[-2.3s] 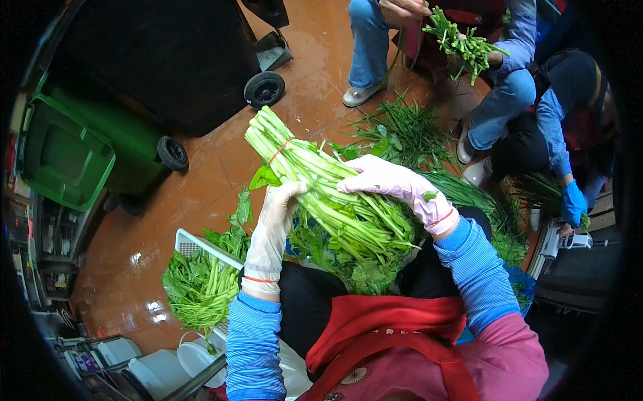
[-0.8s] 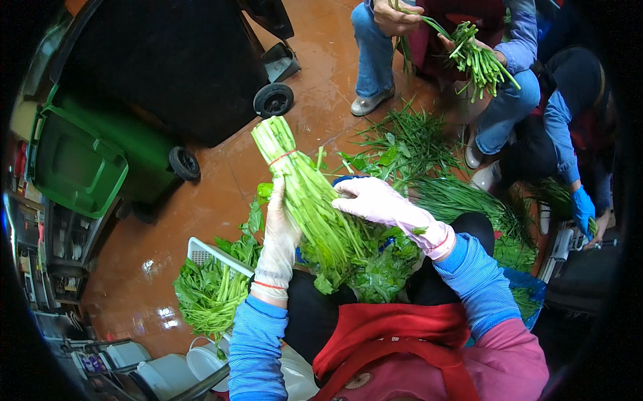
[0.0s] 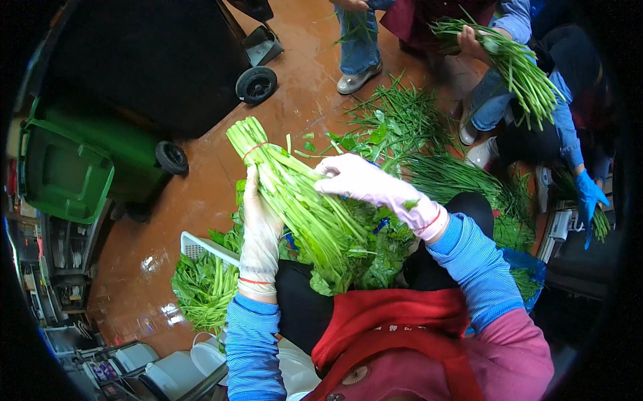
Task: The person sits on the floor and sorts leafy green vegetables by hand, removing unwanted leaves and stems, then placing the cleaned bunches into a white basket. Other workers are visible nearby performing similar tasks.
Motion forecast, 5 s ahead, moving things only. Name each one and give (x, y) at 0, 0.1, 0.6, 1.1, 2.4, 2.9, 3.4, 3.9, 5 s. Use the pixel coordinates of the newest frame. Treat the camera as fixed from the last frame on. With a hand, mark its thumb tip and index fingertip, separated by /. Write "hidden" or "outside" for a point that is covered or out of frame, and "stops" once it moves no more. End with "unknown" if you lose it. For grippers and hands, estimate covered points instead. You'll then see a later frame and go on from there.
banded bunch of leafy greens: (298, 200) (298, 200) (295, 204) (271, 205) (264, 197) (235, 204) (256, 200) (244, 189) (256, 187)
thin leafy stalk: hidden (319, 177) (323, 180) (355, 188) (333, 193) (417, 223) hidden hidden hidden
left hand: (251, 168)/(272, 158) (251, 165)/(274, 157) (245, 167)/(264, 160) (210, 184)/(228, 171) (210, 183)/(223, 172) (179, 203)/(190, 188) (194, 192)/(209, 173) (204, 184)/(220, 160) (218, 176)/(233, 158)
right hand: (319, 188)/(320, 184) (320, 186)/(321, 188) (311, 187)/(317, 196) (375, 213)/(372, 223) (361, 195)/(363, 194) (434, 165)/(431, 165) (330, 189)/(326, 177) (255, 179)/(254, 162) (297, 162)/(299, 167)

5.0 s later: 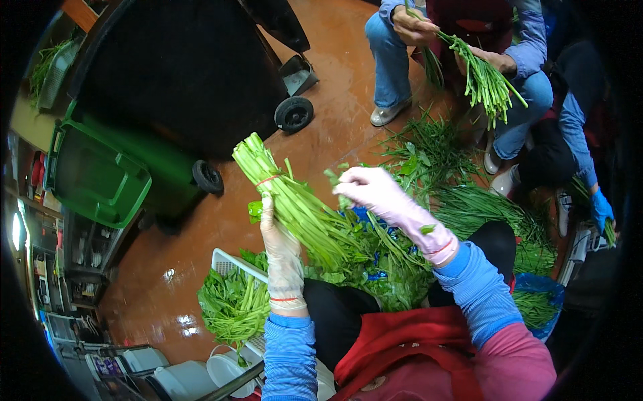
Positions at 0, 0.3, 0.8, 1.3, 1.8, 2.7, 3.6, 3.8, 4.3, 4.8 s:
banded bunch of leafy greens: (299, 211) (302, 216) (309, 213) (300, 214) (313, 213) (305, 216) (309, 220) (313, 221) (325, 228) (373, 224)
long pale green stalk: hidden hidden hidden hidden hidden (341, 205) (393, 189) (375, 199) (350, 213) (406, 208)
left hand: (265, 198)/(279, 183) (262, 199)/(276, 183) (281, 193)/(296, 181) (263, 197)/(277, 182) (281, 195)/(296, 182) (270, 195)/(287, 185) (269, 192)/(284, 183) (279, 188)/(294, 183) (278, 192)/(297, 186) (329, 251)/(341, 234)
right hand: (340, 190)/(340, 194) (383, 210)/(390, 202) (307, 201)/(318, 185) (361, 238)/(370, 234) (307, 183)/(303, 167) (333, 204)/(340, 202) (393, 134)/(384, 138) (374, 141)/(369, 146) (327, 174)/(335, 184) (396, 174)/(399, 183)

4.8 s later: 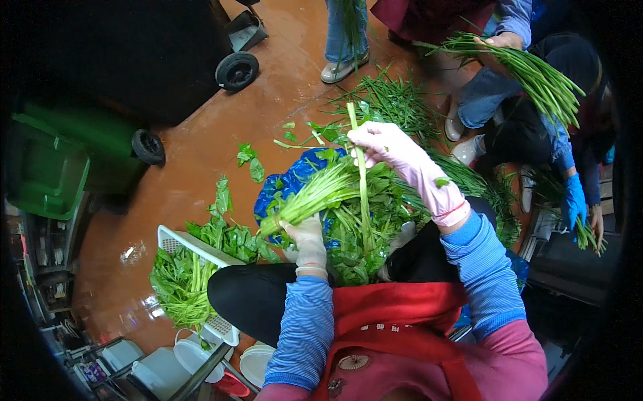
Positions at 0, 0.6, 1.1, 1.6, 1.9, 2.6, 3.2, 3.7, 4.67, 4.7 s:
banded bunch of leafy greens: (323, 190) (345, 185) (345, 185) (345, 185) (345, 185) (345, 185) (345, 185) (301, 216) (312, 192) (313, 191)
long pale green stalk: (362, 175) (345, 180) (279, 193) (218, 187) (238, 174) (255, 175) (235, 186) (209, 190) (168, 265) (165, 259)
left hand: (277, 220)/(289, 200) (340, 187)/(352, 184) (250, 175)/(266, 163) (195, 184)/(200, 169) (220, 169)/(235, 155) (246, 164)/(259, 156) (204, 175)/(213, 162) (178, 179)/(187, 168) (179, 273)/(180, 264) (178, 266)/(183, 258)
right hand: (350, 135)/(353, 146) (335, 134)/(340, 144) (305, 220)/(310, 231) (333, 258)/(342, 252) (309, 193)/(311, 174) (303, 205)/(309, 201) (325, 216)/(326, 198) (321, 226)/(316, 215) (334, 192)/(337, 183) (333, 189)/(337, 180)

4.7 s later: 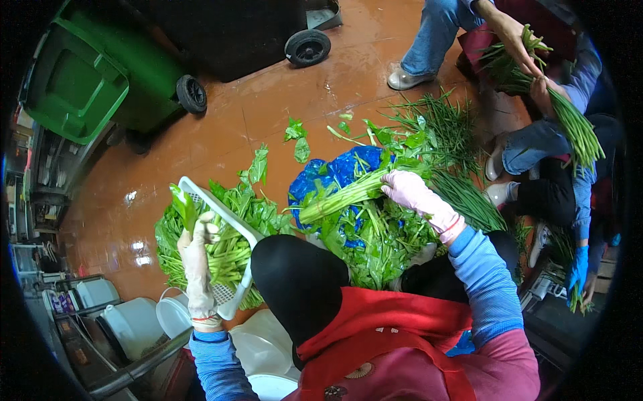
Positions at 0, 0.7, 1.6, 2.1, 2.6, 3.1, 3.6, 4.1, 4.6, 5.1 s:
banded bunch of leafy greens: (364, 187) (360, 192) (349, 131) (372, 179) (370, 129) (370, 145) (378, 144) (371, 151) (356, 144) (397, 155)
left hand: (201, 223)/(209, 217) (313, 191)/(306, 178) (363, 170)/(343, 155) (344, 149)/(362, 145) (360, 150)/(362, 132) (344, 144)/(352, 130) (355, 150)/(363, 140) (336, 145)/(350, 133) (316, 140)/(330, 125) (360, 166)/(367, 157)
right hand: (381, 191)/(385, 184) (354, 198)/(353, 195) (358, 143)/(346, 137) (379, 200)/(368, 177) (400, 152)/(393, 144) (406, 147)/(404, 143) (391, 153)/(395, 151) (400, 159)/(394, 164) (433, 153)/(438, 142) (436, 131)/(434, 132)

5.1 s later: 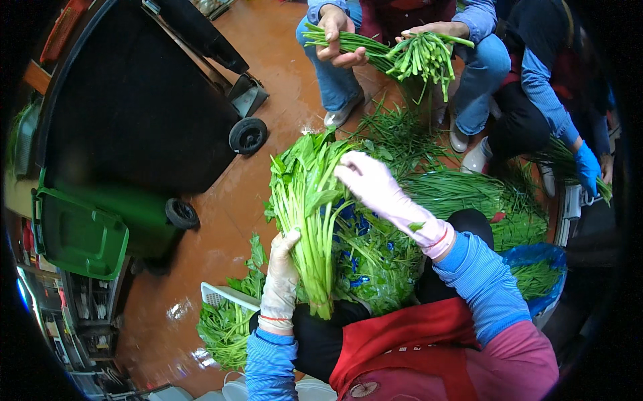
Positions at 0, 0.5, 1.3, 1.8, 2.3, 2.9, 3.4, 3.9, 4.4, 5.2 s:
banded bunch of leafy greens: (306, 216) (306, 211) (317, 204) (318, 200) (310, 208) (297, 199) (313, 208) (249, 217) (283, 213) (298, 215)
thin leafy sprig: hidden hidden hidden hidden hidden hidden (369, 152) (381, 159) hidden hidden
left hand: (295, 233)/(305, 219) (301, 229)/(305, 214) (320, 235)/(316, 222) (325, 234)/(317, 219) (315, 230)/(309, 219) (299, 236)/(292, 221) (301, 241)/(295, 226) (247, 232)/(244, 224) (271, 223)/(282, 209) (285, 228)/(283, 209)
right hand: (340, 170)/(343, 169) (325, 206)/(317, 177) (340, 170)/(349, 165) (338, 182)/(348, 183) (350, 164)/(346, 170) (358, 183)/(360, 156) (383, 127)/(380, 129) (410, 112)/(403, 116) (312, 228)/(309, 213) (305, 234)/(301, 219)

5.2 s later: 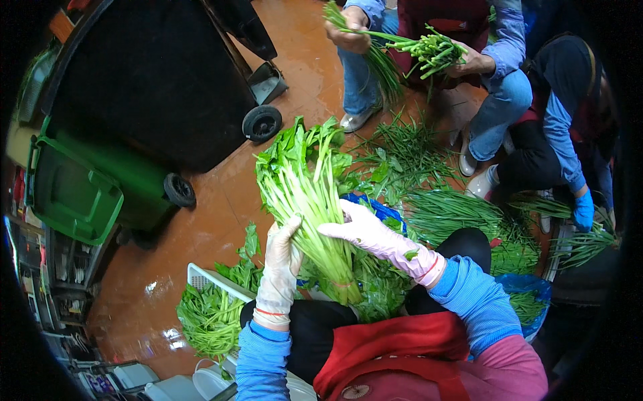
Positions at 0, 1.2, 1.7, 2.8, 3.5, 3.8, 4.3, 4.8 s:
banded bunch of leafy greens: (313, 209) (320, 202) (322, 218) (339, 240) (335, 267) (336, 261) (333, 274) (322, 268)
left hand: (298, 220)/(297, 201) (319, 234)/(310, 217) (330, 241)/(321, 225) (314, 265)/(315, 247) (327, 265)/(316, 258) (322, 267)/(314, 258) (337, 276)/(313, 269) (323, 265)/(305, 267)
right hand: (320, 229)/(316, 214) (340, 223)/(336, 206) (346, 254)/(344, 234) (400, 164)/(402, 168) (340, 241)/(341, 230) (362, 204)/(368, 203) (343, 250)/(348, 244) (367, 213)/(376, 214)

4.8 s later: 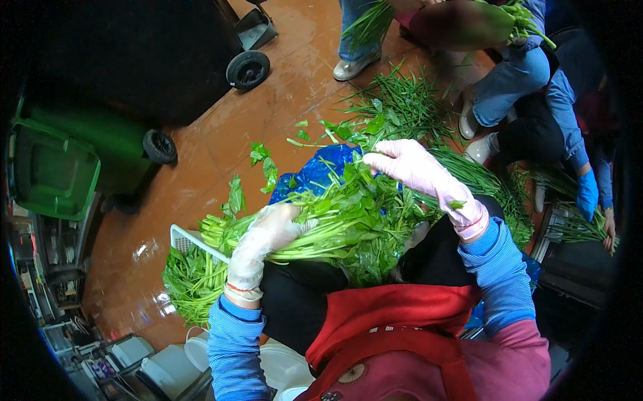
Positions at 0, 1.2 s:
banded bunch of leafy greens: (313, 227) (319, 199)
left hand: (314, 223)/(293, 225) (286, 209)/(286, 191)
right hand: (367, 165)/(376, 167) (349, 142)/(361, 135)

